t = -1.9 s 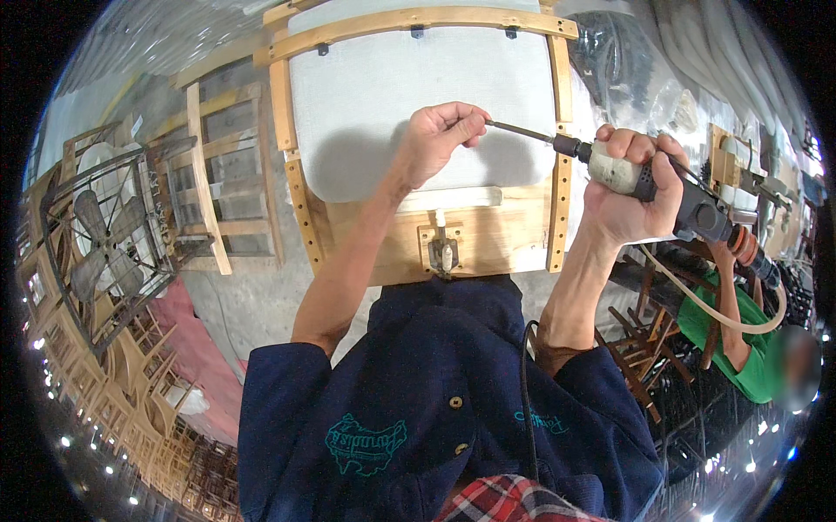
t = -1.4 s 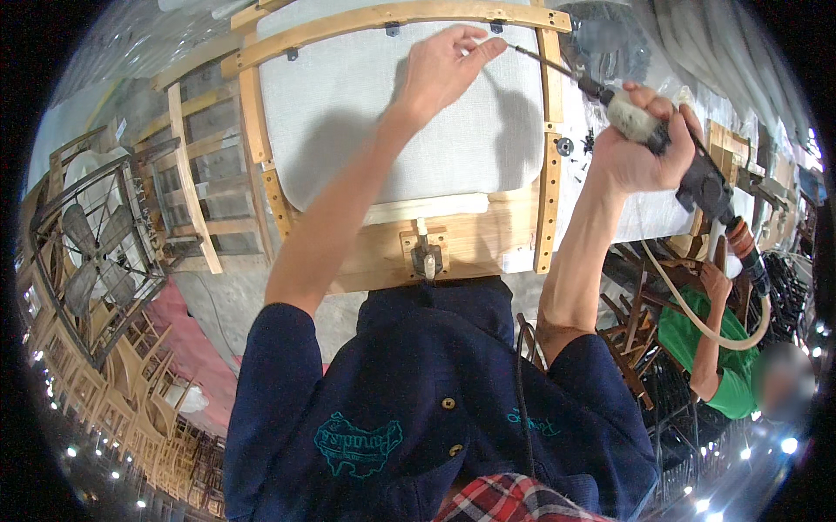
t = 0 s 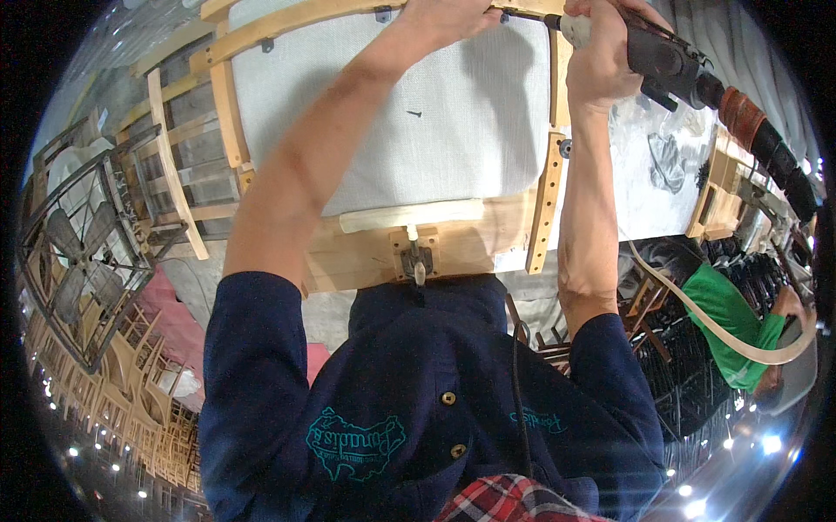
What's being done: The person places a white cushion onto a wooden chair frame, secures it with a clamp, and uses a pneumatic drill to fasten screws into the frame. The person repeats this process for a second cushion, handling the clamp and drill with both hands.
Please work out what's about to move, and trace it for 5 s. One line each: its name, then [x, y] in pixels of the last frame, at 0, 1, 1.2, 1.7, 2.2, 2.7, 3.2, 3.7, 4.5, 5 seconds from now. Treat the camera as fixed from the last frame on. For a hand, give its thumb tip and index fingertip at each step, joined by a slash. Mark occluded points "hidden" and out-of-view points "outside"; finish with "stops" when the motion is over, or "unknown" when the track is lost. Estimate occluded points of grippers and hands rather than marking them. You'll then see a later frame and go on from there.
pneumatic drill with air hose: [643, 55] [654, 75] [652, 71] [641, 52] [625, 18] [623, 14] [625, 15] [626, 17] [624, 13] [605, 4]
right hand: [600, 10]/[622, 2] [606, 25]/[619, 18] [607, 23]/[620, 18] [589, 11]/[593, 3] outside outside outside outside/[559, 1] outside outside

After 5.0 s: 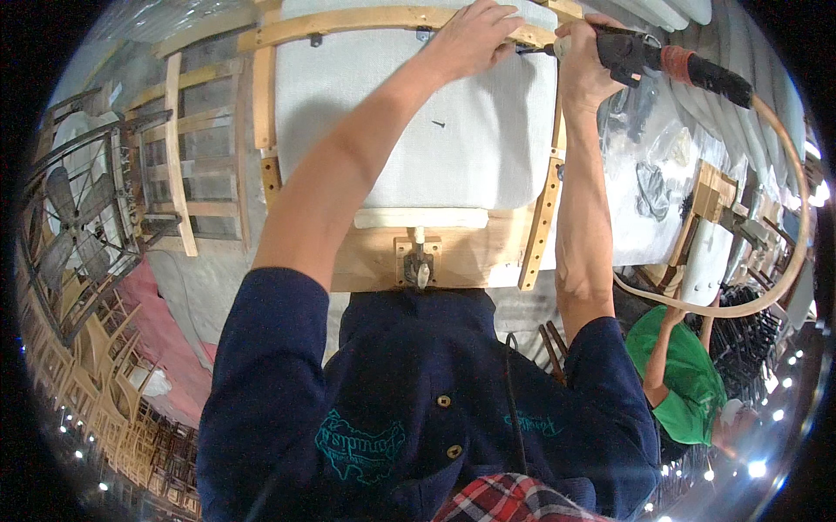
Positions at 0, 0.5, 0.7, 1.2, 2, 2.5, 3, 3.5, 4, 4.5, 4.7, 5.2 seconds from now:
pneumatic drill with air hose: [617, 51] [617, 48] [623, 47] [665, 203] [643, 307] [610, 193] [431, 4] outside outside outside outside outside
small black screw: [439, 124] [439, 124] [429, 115] [421, 132] [401, 176] [340, 113] [278, 58] [283, 50] hidden hidden hidden hidden
left hand: [518, 49]/[526, 25] [449, 141]/[450, 121] [455, 130]/[454, 117] [440, 120]/[447, 117] [407, 159]/[424, 155] [367, 90]/[380, 73] [331, 42]/[309, 13] [332, 40]/[315, 15] [326, 36]/[315, 13] [334, 32]/[327, 7] [335, 32]/[329, 7] [339, 34]/[334, 6]
right hand: [578, 32]/[570, 36] [582, 23]/[588, 14] [586, 23]/[592, 11] [613, 145]/[626, 134] [628, 267]/[647, 227] [573, 131]/[579, 90] [373, 7]/outside outside outside outside outside outside

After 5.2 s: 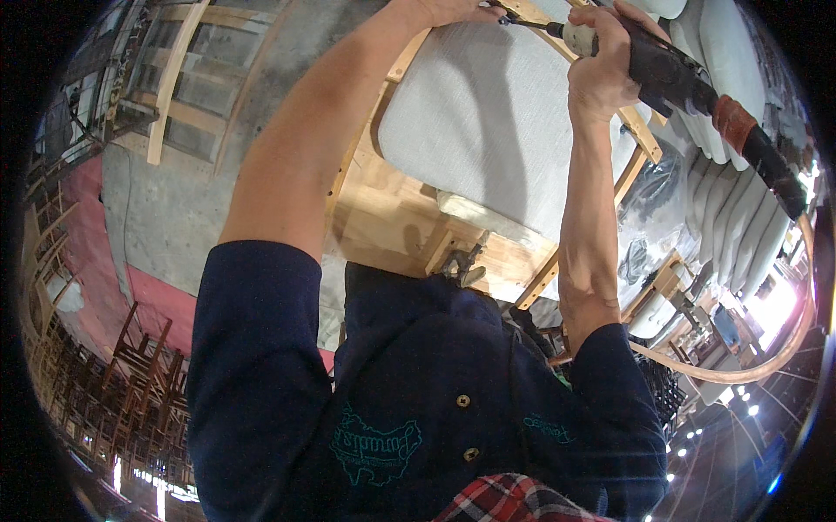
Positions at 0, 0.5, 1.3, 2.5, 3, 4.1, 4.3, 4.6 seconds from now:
pneumatic drill with air hose: [649, 67] [644, 60] [624, 34] [613, 25] [611, 20] [605, 17] stops
right hand: [607, 19]/[624, 11] [607, 16]/[621, 9] [580, 3]/outside outside outside stops

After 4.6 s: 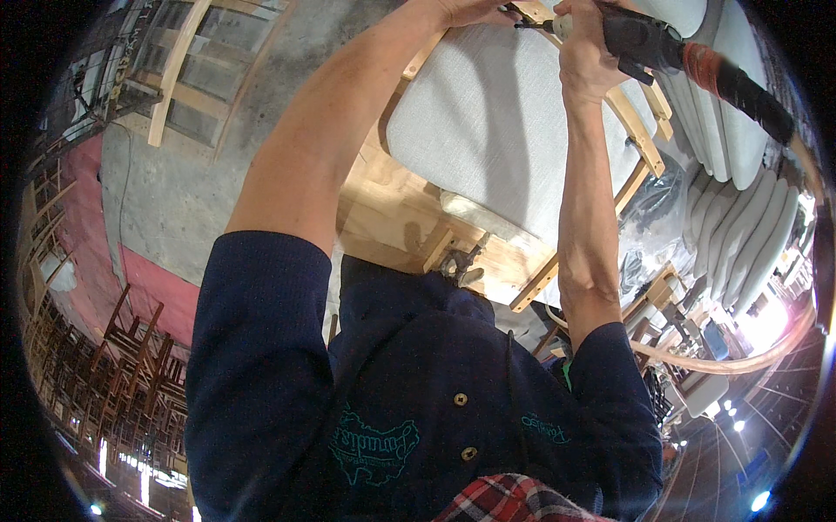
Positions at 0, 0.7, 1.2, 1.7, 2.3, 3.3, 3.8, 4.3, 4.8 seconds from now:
pneumatic drill with air hose: [624, 35] [667, 326] [633, 312] stops
left hand: [511, 18]/[533, 2] [496, 2]/outside [429, 79]/[433, 43] [391, 221]/[394, 204] [433, 282]/[439, 269] [592, 349]/[596, 341] [585, 278]/[596, 260] [586, 266]/[593, 246] [586, 268]/[593, 248]
right hand: [587, 4]/outside [650, 268]/[664, 269] [628, 266]/[633, 268] [537, 256]/[567, 256] [434, 314]/[442, 311] [431, 353]/[433, 346] [448, 371]/[450, 366] [481, 372]/[483, 365] [500, 368]/[504, 360]

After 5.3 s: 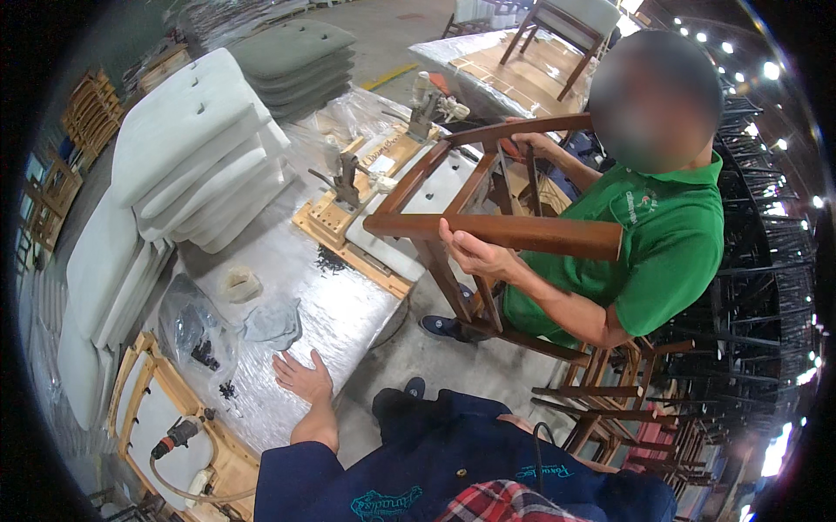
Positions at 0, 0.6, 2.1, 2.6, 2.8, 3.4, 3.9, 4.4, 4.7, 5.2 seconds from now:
right hand: [501, 432]/[496, 420] [502, 432]/[498, 420] [485, 278]/[471, 266] [492, 409]/[484, 393] [498, 444]/[494, 427] stops

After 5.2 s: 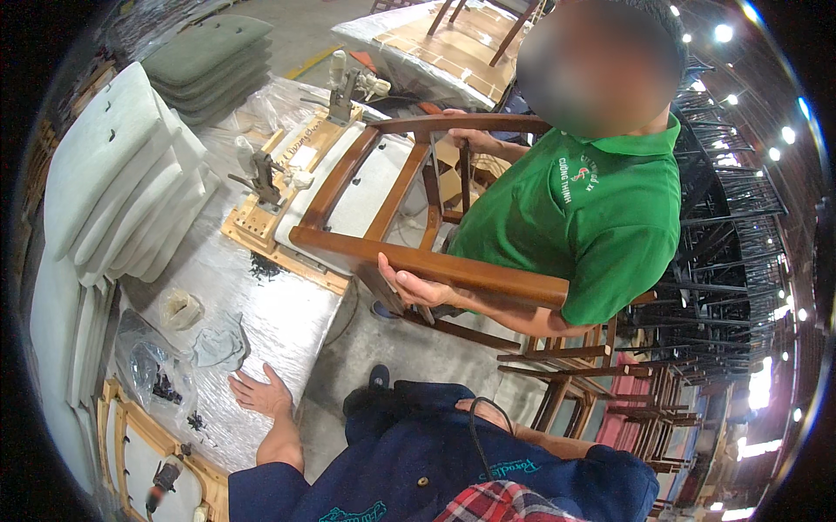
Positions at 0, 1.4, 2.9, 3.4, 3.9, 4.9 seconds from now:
left hand: [263, 365]/[234, 372] [266, 365]/[236, 371] [260, 363]/[232, 369] [264, 364]/[233, 372] [331, 417]/[315, 398] [209, 432]/[192, 427]

